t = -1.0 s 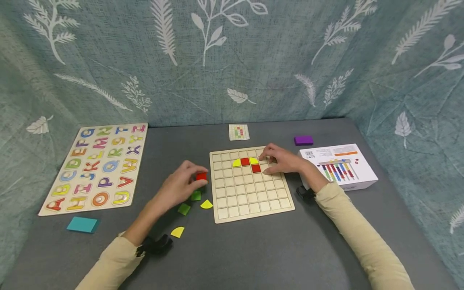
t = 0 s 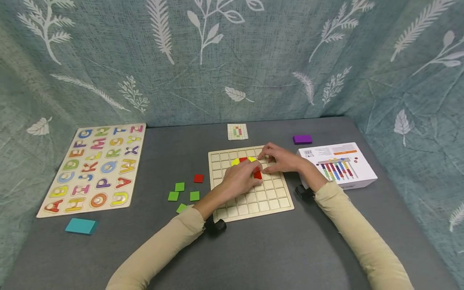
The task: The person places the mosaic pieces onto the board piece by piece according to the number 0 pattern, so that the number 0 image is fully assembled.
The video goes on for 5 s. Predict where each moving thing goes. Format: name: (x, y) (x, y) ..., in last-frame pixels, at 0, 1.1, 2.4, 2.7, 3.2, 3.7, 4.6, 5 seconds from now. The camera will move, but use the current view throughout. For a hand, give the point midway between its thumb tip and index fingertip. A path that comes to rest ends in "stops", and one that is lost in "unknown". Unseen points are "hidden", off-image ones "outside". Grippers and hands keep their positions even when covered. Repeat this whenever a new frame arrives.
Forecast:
left hand: (252, 177) (251, 177) (184, 178) (172, 181) (188, 175) (188, 165) (192, 175) (192, 176)

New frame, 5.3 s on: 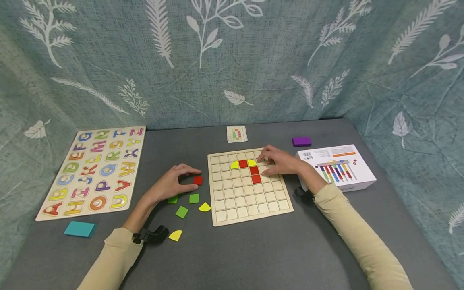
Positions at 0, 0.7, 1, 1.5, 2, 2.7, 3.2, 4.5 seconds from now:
red square tile: (198, 180) (198, 180) (198, 180) (198, 179) (247, 187) (260, 186) stops
left hand: (192, 179) (192, 179) (192, 179) (192, 178) (239, 187) (252, 189) (250, 190) (190, 204)

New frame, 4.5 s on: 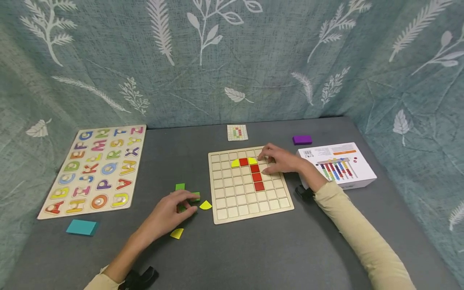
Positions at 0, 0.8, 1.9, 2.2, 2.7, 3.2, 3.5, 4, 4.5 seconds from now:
yellow quarter-circle tile: (205, 205) (205, 205) (206, 206) (207, 207) (203, 204) (207, 203) (226, 199) (259, 196) (261, 193)
left hand: (191, 202) (201, 201) (202, 206) (202, 206) (198, 205) (201, 204) (220, 200) (251, 196) (255, 192)

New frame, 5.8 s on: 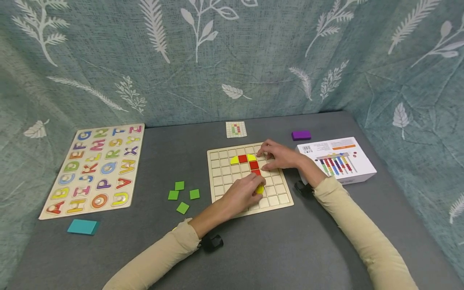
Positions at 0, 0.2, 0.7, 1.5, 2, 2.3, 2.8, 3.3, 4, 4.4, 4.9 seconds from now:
green square tile: (179, 185) (179, 185) (179, 185) (179, 185) (179, 185) (179, 185) (179, 185) (178, 185) (182, 182) (183, 179) (237, 187)
left hand: (252, 189) (253, 190) (251, 193) (191, 181) (173, 173) (170, 169) (177, 177) (180, 185) (178, 182) (179, 179) (231, 187)

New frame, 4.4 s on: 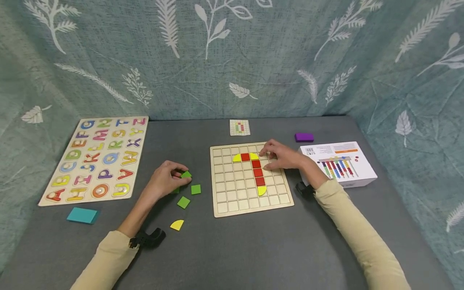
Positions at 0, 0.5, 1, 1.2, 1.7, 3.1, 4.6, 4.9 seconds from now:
green square tile: (186, 175) (240, 185) (254, 193) stops
left hand: (182, 174) (234, 185) (247, 195) (247, 193) (246, 194) (239, 198) (177, 213) (177, 214)

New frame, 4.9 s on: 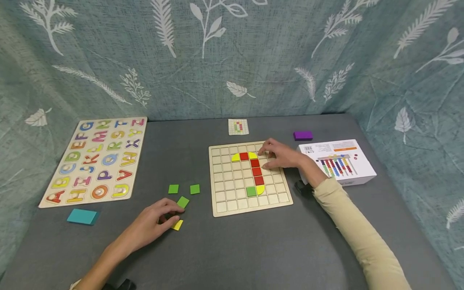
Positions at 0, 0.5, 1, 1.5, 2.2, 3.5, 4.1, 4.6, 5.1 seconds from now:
yellow quarter-circle tile: (178, 225) (178, 225) (177, 225) (179, 224) (186, 226) (243, 192) stops
left hand: (176, 214) (179, 221) (179, 227) (175, 227) (182, 227) (232, 194) (231, 195) (165, 179) (166, 184)

